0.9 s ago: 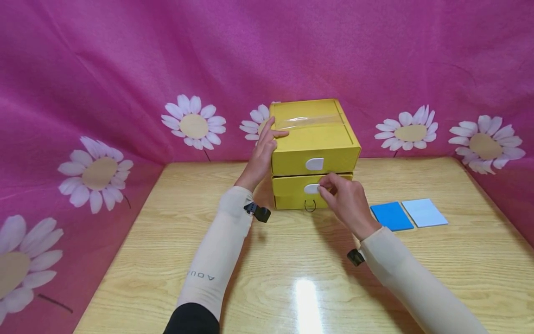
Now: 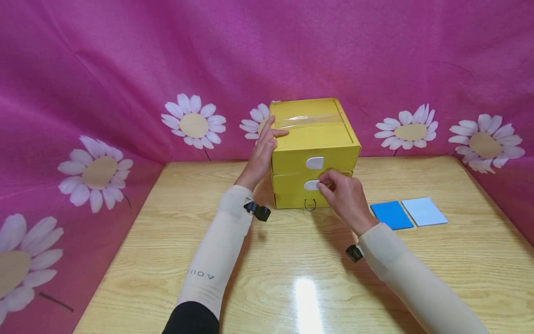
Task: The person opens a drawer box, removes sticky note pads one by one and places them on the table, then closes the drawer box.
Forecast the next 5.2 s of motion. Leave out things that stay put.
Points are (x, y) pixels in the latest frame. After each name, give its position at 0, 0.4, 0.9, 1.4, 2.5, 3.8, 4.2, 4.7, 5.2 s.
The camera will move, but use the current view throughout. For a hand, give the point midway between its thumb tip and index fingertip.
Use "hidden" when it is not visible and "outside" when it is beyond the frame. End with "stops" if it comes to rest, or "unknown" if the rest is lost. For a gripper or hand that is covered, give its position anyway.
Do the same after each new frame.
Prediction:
right hand: (320, 183) (320, 183) (320, 183) (320, 184) (316, 200) (311, 209) stops

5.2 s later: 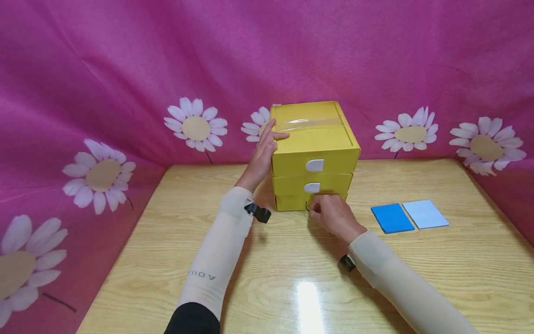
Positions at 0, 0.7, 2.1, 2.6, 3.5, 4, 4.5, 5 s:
yellow drawer with black loop handle: (310, 203) (310, 205) (310, 210) (311, 213) (311, 219) (312, 222) (313, 224) (313, 227)
right hand: (313, 212) (314, 214) (315, 224) (316, 228) (316, 236) (316, 240) (316, 244) (317, 249)

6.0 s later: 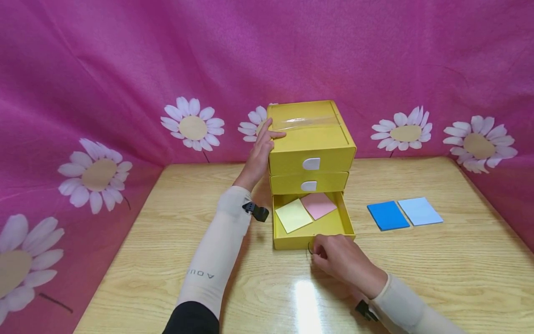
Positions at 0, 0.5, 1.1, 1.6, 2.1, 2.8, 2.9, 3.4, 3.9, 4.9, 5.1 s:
pale yellow sticky note pad: (294, 215) (294, 215) (294, 215) (294, 215) (294, 215) (294, 215) (294, 215) (284, 215) stops
right hand: (317, 251) (316, 249) (314, 237) (306, 225) (299, 219) (294, 218) stops

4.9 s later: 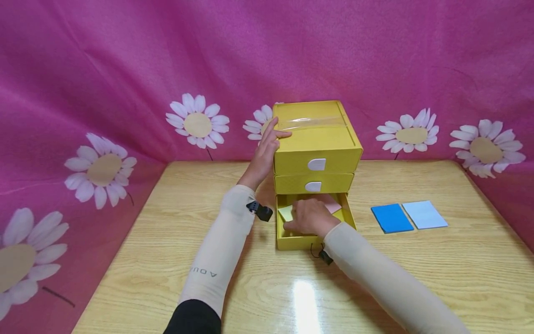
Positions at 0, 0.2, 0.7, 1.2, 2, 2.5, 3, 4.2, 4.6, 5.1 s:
pale yellow sticky note pad: (289, 213) (289, 213) (291, 211) (296, 212) (299, 206) (316, 209) (334, 210) (378, 213) (398, 216) (415, 224)
right hand: (294, 221) (294, 221) (297, 218) (303, 220) (312, 219) (328, 223) (344, 220) (385, 216) (405, 222) (421, 230)

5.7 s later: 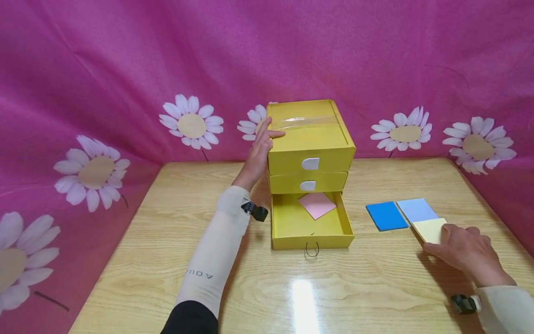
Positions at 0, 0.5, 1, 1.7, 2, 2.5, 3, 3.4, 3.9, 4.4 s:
right hand: (430, 243) (431, 247) (432, 248) (433, 247) (433, 240) (421, 224) (396, 216) (374, 208) (344, 205) (329, 207)

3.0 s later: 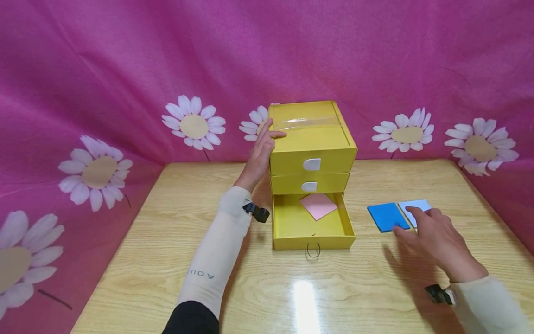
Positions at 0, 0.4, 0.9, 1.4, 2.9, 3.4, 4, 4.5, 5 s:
pink sticky note pad: (319, 206) (319, 206) (319, 206) (319, 206) (309, 204) stops
right hand: (398, 217) (376, 209) (346, 206) (330, 208) (316, 213) stops

